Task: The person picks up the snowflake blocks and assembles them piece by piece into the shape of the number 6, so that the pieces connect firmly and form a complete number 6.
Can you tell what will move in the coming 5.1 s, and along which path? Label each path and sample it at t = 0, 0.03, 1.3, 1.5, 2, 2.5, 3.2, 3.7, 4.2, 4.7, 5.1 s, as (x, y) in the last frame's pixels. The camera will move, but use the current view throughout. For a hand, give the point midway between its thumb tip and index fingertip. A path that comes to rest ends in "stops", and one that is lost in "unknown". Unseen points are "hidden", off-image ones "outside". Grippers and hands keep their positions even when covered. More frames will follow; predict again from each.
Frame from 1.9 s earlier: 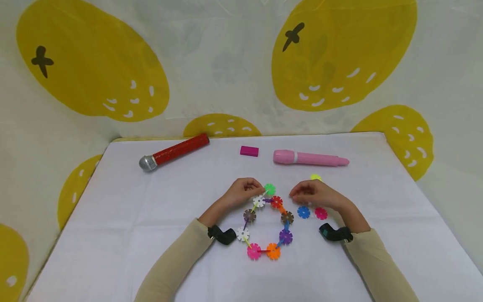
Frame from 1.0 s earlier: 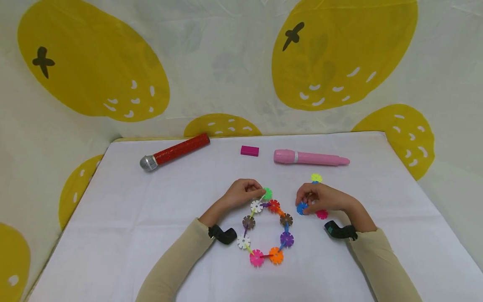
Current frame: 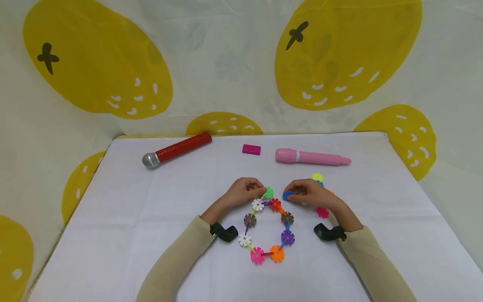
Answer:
blue snowflake block: (288, 195) (288, 195) (274, 192) (274, 192) (274, 193) (270, 185) stops
blue snowflake block: (318, 184) (318, 184) (318, 184) (318, 184) (318, 184) hidden hidden (317, 183) (319, 185) (310, 183) (293, 187)
left hand: (270, 192) (270, 192) (269, 192) (269, 192) (270, 193) (268, 187) stops
right hand: (292, 197) (291, 197) (282, 194) (281, 194) (280, 194) (294, 195) (313, 184) (320, 184) (321, 186) (314, 181) (298, 183)

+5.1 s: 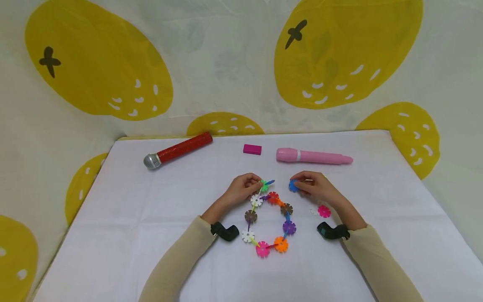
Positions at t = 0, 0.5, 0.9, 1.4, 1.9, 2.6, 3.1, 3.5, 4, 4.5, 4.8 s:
blue snowflake block: (294, 186) (282, 183) (281, 182) (280, 183) (276, 186) (272, 178) stops
yellow snowflake block: (319, 177) (319, 177) (319, 177) (319, 177) (319, 177) (319, 177) (320, 177) (320, 177) (318, 178) (307, 181) (298, 185)
right hand: (299, 183) (288, 181) (286, 179) (285, 181) (282, 182) (297, 181) (317, 177) (325, 176) (323, 178) (314, 181) (305, 184)

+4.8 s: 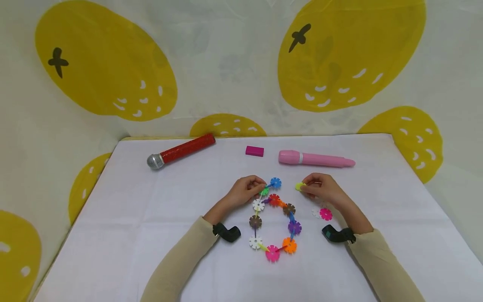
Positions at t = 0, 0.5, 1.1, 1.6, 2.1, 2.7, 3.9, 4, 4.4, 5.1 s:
yellow snowflake block: (300, 186) (287, 185) (285, 185) (283, 186) (283, 185) (279, 177) (278, 176) (279, 176) (279, 178) (280, 180)
white snowflake block: hidden hidden hidden hidden hidden hidden (323, 200) (323, 198) (316, 193) (299, 189)
right hand: (307, 186) (295, 187) (291, 186) (289, 187) (288, 186) (306, 187) (328, 200) (328, 198) (321, 190) (305, 186)

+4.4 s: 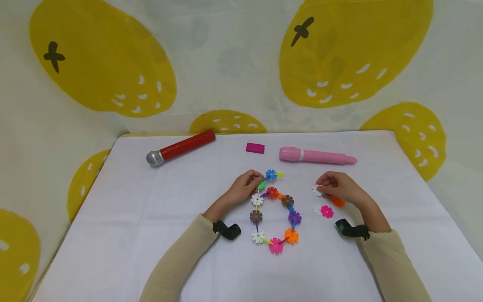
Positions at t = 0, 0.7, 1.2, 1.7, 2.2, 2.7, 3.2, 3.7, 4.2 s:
white snowflake block: (317, 190) (300, 187) (290, 184) (287, 183) (288, 185) (288, 185) (287, 185) (286, 182) (280, 173)
right hand: (323, 188) (306, 184) (298, 181) (295, 180) (294, 181) (294, 182) (293, 183) (294, 180) (305, 189)

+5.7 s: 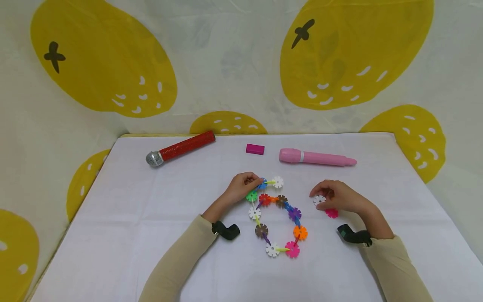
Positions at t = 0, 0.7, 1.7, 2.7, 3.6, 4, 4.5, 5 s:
white snowflake block: (319, 201) (301, 190) (292, 184) (287, 185) stops
right hand: (320, 203) (307, 191) (296, 186) (292, 188) (319, 197) (330, 202) (342, 203) (340, 200)

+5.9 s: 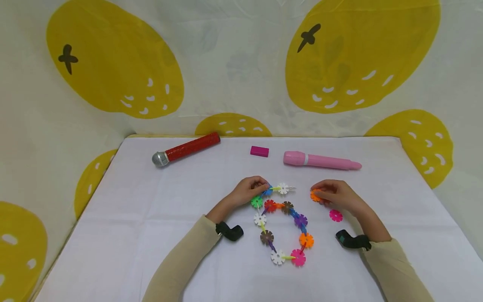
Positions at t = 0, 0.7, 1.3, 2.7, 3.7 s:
orange snowflake block: (316, 195) (300, 191) (298, 190) stops
pink snowflake block: (336, 216) (336, 216) (336, 216) (335, 215) (330, 206)
right hand: (319, 191) (306, 186) (303, 186) (336, 214) (331, 208)

